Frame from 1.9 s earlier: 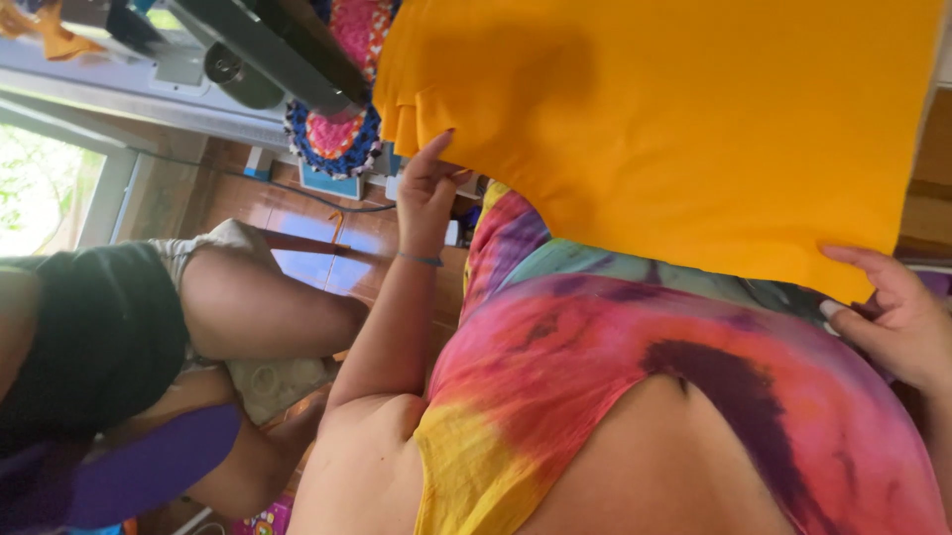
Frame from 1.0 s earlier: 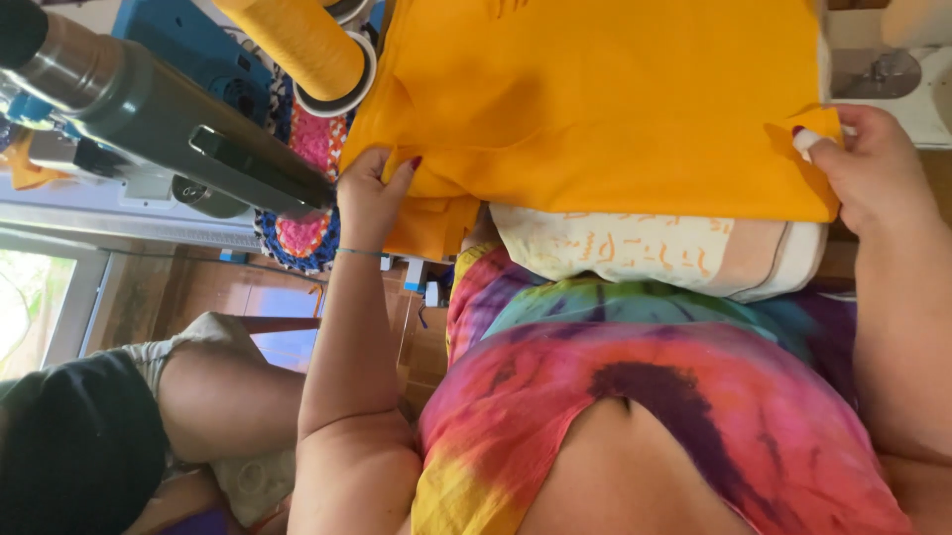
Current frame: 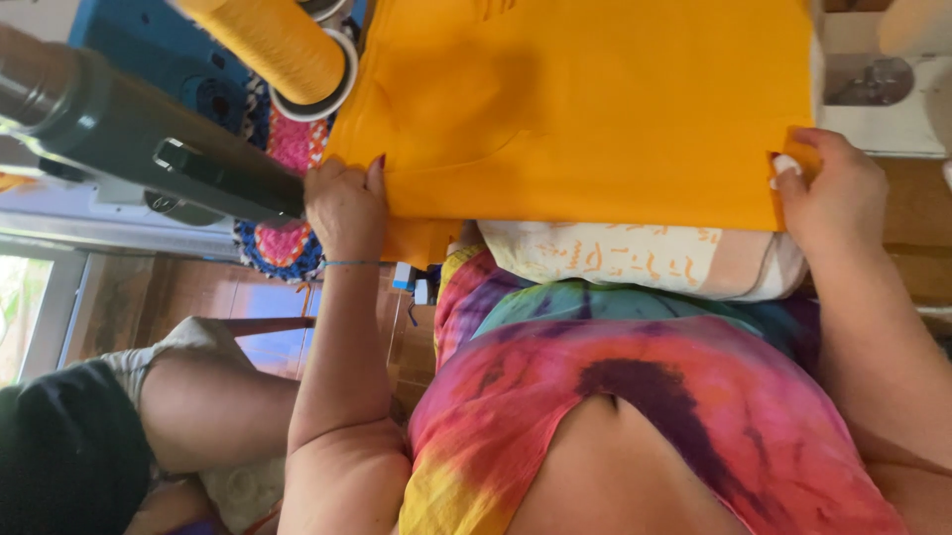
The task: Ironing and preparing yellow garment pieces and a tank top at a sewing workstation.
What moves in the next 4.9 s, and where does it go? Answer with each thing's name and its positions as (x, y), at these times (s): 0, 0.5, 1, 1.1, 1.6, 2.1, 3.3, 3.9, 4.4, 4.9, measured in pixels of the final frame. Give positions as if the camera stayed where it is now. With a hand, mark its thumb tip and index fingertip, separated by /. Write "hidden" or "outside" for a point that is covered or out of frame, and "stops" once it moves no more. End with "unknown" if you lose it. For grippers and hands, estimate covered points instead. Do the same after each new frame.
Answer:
left hand: (380, 158)/(366, 189) (506, 163)/(490, 152) (522, 153)/(505, 143) (524, 153)/(507, 140) (525, 141)/(511, 142) (506, 134)/(484, 126) (531, 155)/(496, 146) (508, 144)/(482, 138) (397, 148)/(379, 167) (373, 209)/(369, 182)

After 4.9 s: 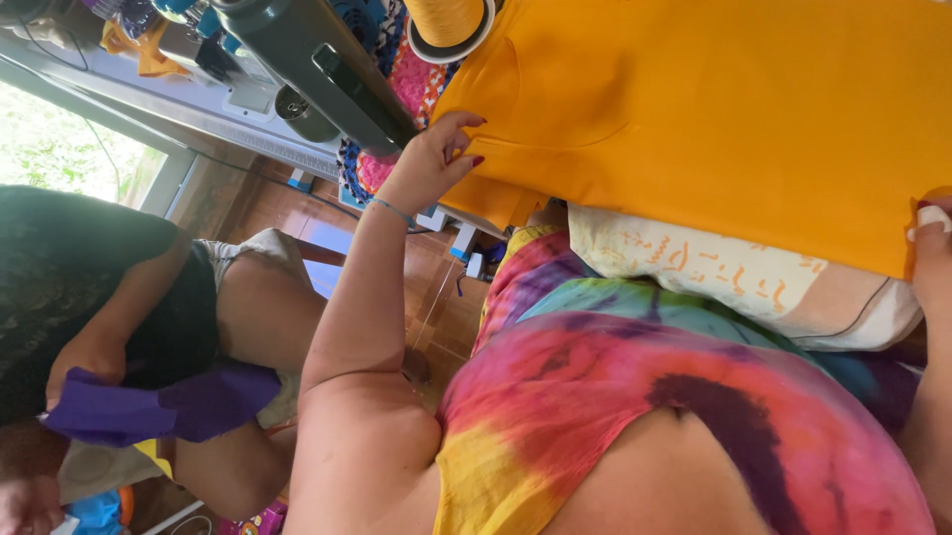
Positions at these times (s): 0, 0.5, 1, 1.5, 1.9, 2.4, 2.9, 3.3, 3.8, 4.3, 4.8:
yellow tank top: (707, 119) (706, 122) (708, 122) (711, 129) (733, 118) (724, 116) (730, 126) (743, 116) (718, 123) (710, 135) (720, 149)
left hand: (480, 158)/(483, 132) (479, 155)/(478, 154) (476, 156)/(465, 158) (632, 154)/(597, 142) (657, 129)/(621, 128) (699, 179)/(707, 142) (672, 189)/(685, 138) (686, 184)/(693, 122) (674, 19)/outside (641, 22)/(655, 29) (613, 58)/(626, 72)
right hand: (931, 218)/(922, 202) (939, 214)/(934, 204) (939, 226)/(944, 210) (933, 218)/(942, 204) (923, 221)/(938, 207) (932, 219)/(940, 205) (882, 208)/(904, 176) (814, 227)/(826, 178) (908, 25)/(899, 16) (888, 25)/outside (893, 135)/(881, 113)

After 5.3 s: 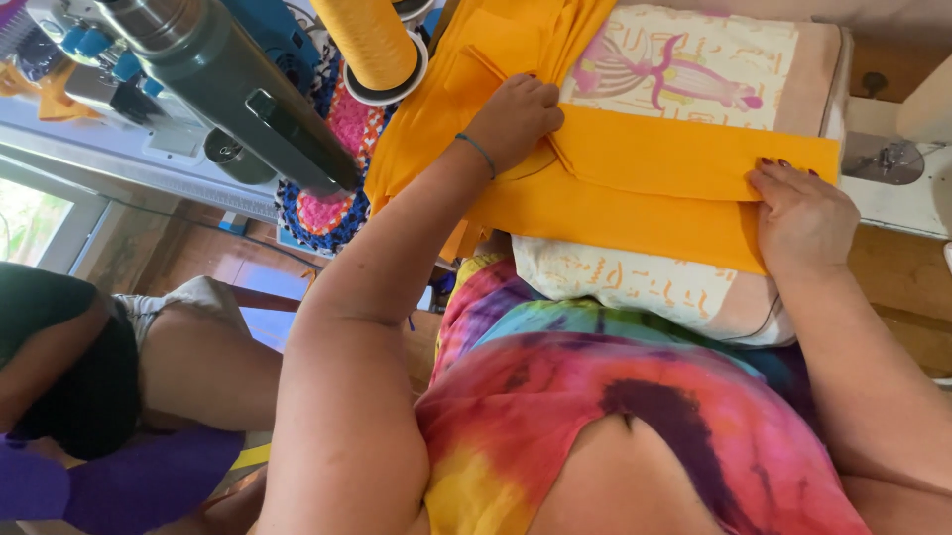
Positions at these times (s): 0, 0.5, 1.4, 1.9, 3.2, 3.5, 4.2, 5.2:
yellow tank top: (625, 181) (625, 186) (618, 183) (632, 186) (656, 185) (726, 194) (659, 174) (648, 177)
left hand: (537, 118)/(542, 131) (466, 53)/(468, 81) (454, 99)/(461, 100) (590, 139)/(605, 110) (639, 168)/(639, 126) (694, 182)/(702, 144) (710, 194)/(746, 192) (579, 176)/(601, 161)
right hand: (757, 190)/(749, 175) (765, 196)/(750, 182) (773, 204)/(755, 188) (728, 194)/(699, 147) (805, 184)/(806, 182) (906, 149)/(873, 110) (663, 88)/(651, 46) (679, 102)/(671, 88)

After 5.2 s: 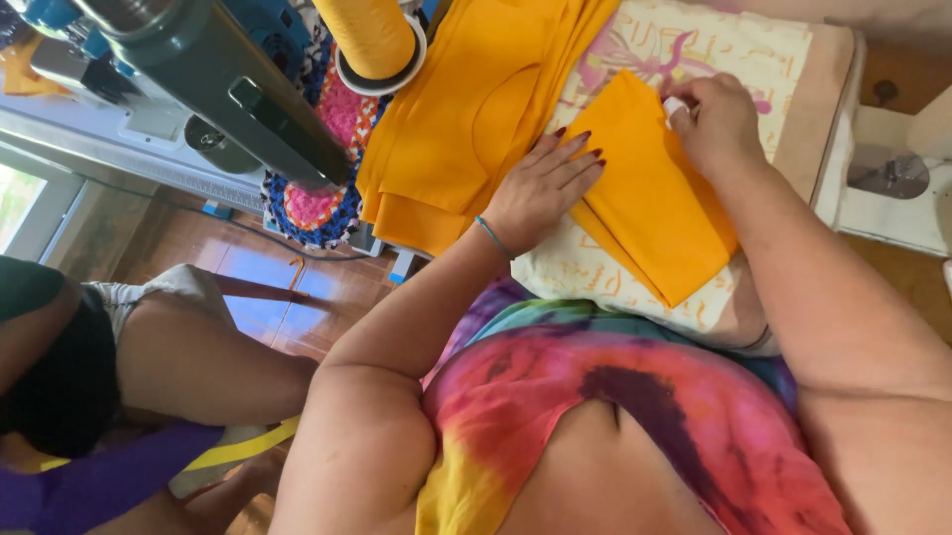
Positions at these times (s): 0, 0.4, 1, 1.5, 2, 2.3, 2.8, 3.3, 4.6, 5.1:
yellow tank top: (647, 186) (641, 184) (652, 181) (673, 242) (671, 241) (667, 235) (673, 226) (676, 210) (639, 186) (649, 180)
left hand: (578, 183)/(601, 168) (547, 170)/(545, 193) (658, 295)/(691, 253) (615, 327)/(654, 318) (606, 181)/(581, 137) (568, 173)/(589, 128) (624, 286)/(657, 269) (612, 240)/(637, 222) (574, 150)/(583, 142) (634, 249)/(655, 191)
right hand: (682, 109)/(674, 94) (674, 121)/(680, 116) (754, 187)/(758, 166) (788, 282)/(755, 249) (732, 186)/(727, 157) (720, 176)/(716, 148) (775, 282)/(740, 265) (769, 303)/(738, 215) (710, 147)/(719, 148) (717, 164)/(731, 155)

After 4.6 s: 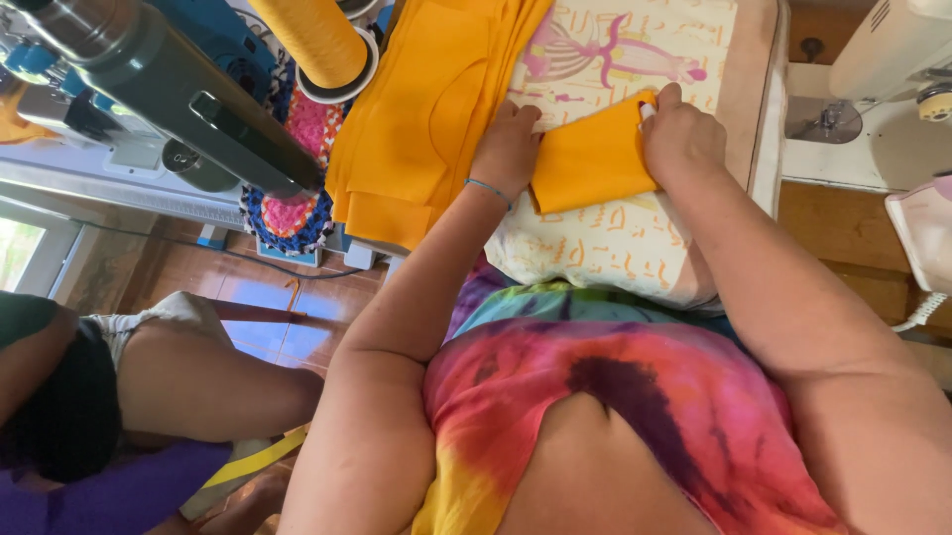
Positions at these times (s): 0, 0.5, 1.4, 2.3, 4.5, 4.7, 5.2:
yellow tank top: (595, 156) (602, 149) (674, 24) (646, 169) hidden hidden hidden
left hand: (530, 129)/(537, 121) (595, 215)/(608, 157) (505, 134)/(553, 128) (585, 176)/(589, 149) (692, 175)/(697, 169) (733, 161)/(744, 157) (532, 142)/(545, 99)
right hand: (653, 109)/(664, 110) (664, 125)/(677, 116) (674, 105)/(664, 80) (709, 167)/(688, 145) unknown

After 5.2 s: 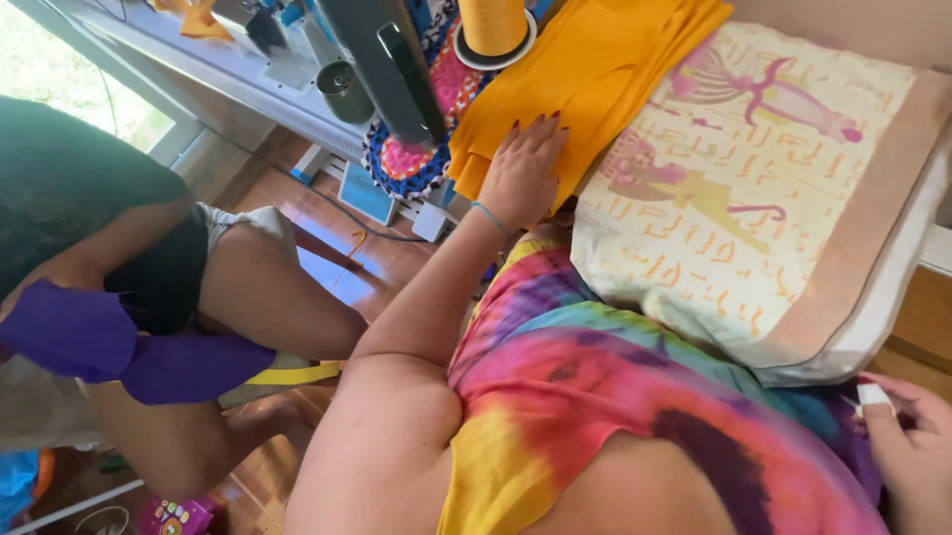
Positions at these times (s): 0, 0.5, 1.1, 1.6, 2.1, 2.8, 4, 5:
yellow tank top: (573, 89) (573, 89) (511, 113) (573, 229) (684, 277) (666, 238) (672, 246) (683, 239)
left hand: (553, 166)/(568, 131) (477, 200)/(478, 165) (453, 107)/(461, 109) (591, 121)/(604, 144) (545, 135)/(550, 140) (549, 191)/(536, 185) (559, 182)/(536, 186) (552, 180)/(535, 184)
right hand: (867, 388)/(863, 372) (731, 314)/(722, 296) (745, 315)/(731, 290) (676, 277)/(694, 223) unknown

